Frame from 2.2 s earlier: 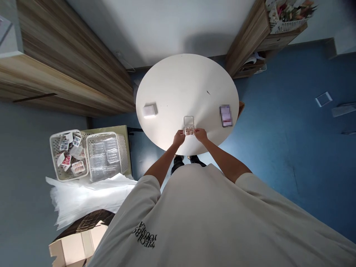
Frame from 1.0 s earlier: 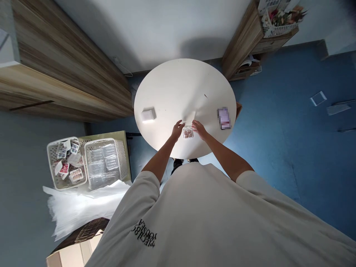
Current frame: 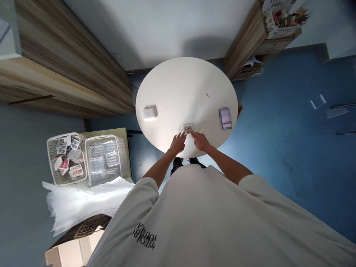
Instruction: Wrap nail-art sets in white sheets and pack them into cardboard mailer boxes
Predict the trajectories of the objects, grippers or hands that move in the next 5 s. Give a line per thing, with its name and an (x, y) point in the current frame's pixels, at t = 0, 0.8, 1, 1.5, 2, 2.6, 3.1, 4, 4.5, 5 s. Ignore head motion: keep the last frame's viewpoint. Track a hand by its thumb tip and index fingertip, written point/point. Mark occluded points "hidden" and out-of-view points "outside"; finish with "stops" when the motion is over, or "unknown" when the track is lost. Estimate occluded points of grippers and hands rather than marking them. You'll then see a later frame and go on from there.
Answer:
white wrapping sheet: hidden hidden hidden hidden (73, 214) (77, 208) (80, 203) (85, 200) (120, 161) (163, 125)
left hand: (184, 144)/(188, 134) (172, 148)/(172, 139) (166, 152)/(166, 143) (128, 183)/(128, 171) (99, 210)/(85, 201) (105, 205)/(91, 194) (104, 200)/(93, 192) (98, 204)/(86, 196) (125, 176)/(118, 165) (169, 140)/(165, 131)
right hand: (195, 142)/(190, 135) (186, 139)/(181, 136) (179, 141)/(174, 140) (137, 176)/(134, 175) (107, 201)/(103, 200) (105, 198)/(103, 196) (105, 189)/(102, 189) (91, 185)/(93, 182) unknown

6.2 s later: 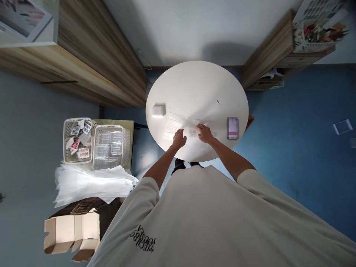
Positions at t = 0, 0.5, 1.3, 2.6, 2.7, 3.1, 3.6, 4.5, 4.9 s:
clear plastic case of nail art: (192, 133) (192, 133) (185, 130) (193, 127) (193, 127) (194, 127) hidden hidden hidden
white wrapping sheet: (185, 130) (194, 115) (204, 114) (192, 115) (193, 115) (193, 112) stops
left hand: (185, 136)/(184, 129) (184, 136)/(184, 128) (184, 136)/(182, 126) (192, 133)/(192, 122) (193, 135)/(192, 126) (190, 132)/(192, 131) (189, 125)/(189, 125) (189, 132)/(193, 125) (190, 132)/(192, 126)
right hand: (200, 134)/(196, 127) (203, 130)/(206, 121) (207, 136)/(207, 126) (202, 142)/(199, 141) (201, 141)/(199, 140) (201, 132)/(201, 130) (198, 133)/(194, 130) (198, 133)/(193, 128) (198, 131)/(193, 127)

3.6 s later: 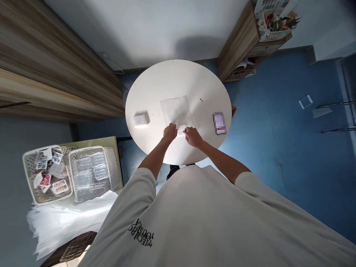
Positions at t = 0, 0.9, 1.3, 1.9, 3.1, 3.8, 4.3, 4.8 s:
white wrapping sheet: (176, 115) (176, 115) (176, 115) (179, 126) (179, 125) (178, 124) (177, 123) (174, 122)
left hand: (177, 129)/(177, 128) (178, 136)/(181, 128) (179, 136)/(180, 129) (180, 145)/(180, 139) (175, 135)/(175, 125) (178, 137)/(181, 127) (181, 139)/(184, 127) (177, 138)/(177, 122)
right hand: (187, 136)/(183, 133) (188, 135)/(182, 131) (187, 134)/(182, 130) (185, 143)/(182, 140) (191, 133)/(194, 128) (190, 132)/(194, 131) (190, 133)/(192, 132) (183, 135)/(182, 131)

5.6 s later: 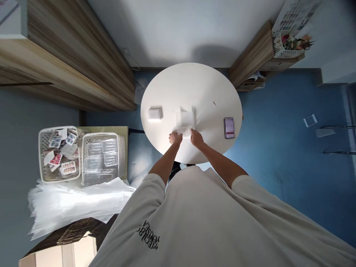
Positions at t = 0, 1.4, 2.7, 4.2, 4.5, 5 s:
white wrapping sheet: (185, 124) (190, 122) (190, 128) (188, 128) (180, 119) (167, 113)
left hand: (181, 135)/(178, 134) (189, 136)/(191, 130) (187, 144)/(189, 136) (185, 141)/(185, 132) (167, 129)/(167, 120) (157, 127)/(159, 115)
right hand: (192, 135)/(190, 130) (198, 136)/(194, 132) (194, 143)/(189, 139) (189, 133)/(191, 134) (182, 124)/(183, 126) (169, 116)/(171, 116)

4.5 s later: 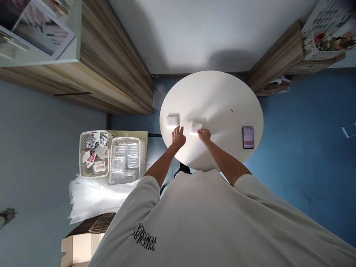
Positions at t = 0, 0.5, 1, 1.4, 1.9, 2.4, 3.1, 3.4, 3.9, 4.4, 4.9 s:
white wrapping sheet: (196, 127) (184, 120) stops
brown cardboard mailer box: (81, 250) (81, 250) (81, 250) (81, 250) (81, 250) (81, 250) (97, 243) (93, 247) (89, 254) (149, 214) (214, 174)
left hand: (184, 136)/(184, 127) (174, 133)/(177, 122) (176, 136)/(178, 124) (189, 151)/(189, 139) (198, 179)/(197, 168) (168, 213)/(164, 202) (116, 259)/(118, 251) outside/(117, 255) outside (150, 255)/(155, 237) (208, 193)/(216, 184)
right hand: (198, 131)/(198, 133) (186, 123)/(188, 123) (193, 125)/(194, 126) (209, 144)/(208, 143) (216, 171)/(214, 168) (181, 191)/(178, 190) (133, 243)/(130, 245) (130, 247)/(126, 247) outside (164, 235)/(155, 228) (226, 188)/(218, 180)

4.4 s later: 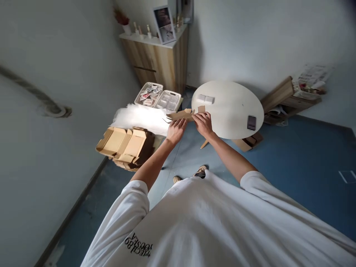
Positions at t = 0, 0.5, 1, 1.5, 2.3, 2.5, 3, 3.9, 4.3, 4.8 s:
brown cardboard mailer box: (185, 114) (225, 118) (228, 119) (225, 112) stops
left hand: (183, 126)/(188, 120) (222, 125)/(227, 123) (222, 126)/(226, 127) (218, 118)/(220, 118) (218, 120)/(221, 116) (219, 118)/(220, 117) (220, 118)/(220, 117) (219, 118)/(220, 117) (216, 116)/(218, 112) (214, 115)/(216, 111)
right hand: (195, 120)/(189, 116) (234, 124)/(229, 121) (233, 129)/(229, 127) (227, 121)/(225, 120) (228, 123)/(226, 121) (228, 121)/(227, 120) (229, 109)/(228, 107) (223, 119)/(226, 111) unknown

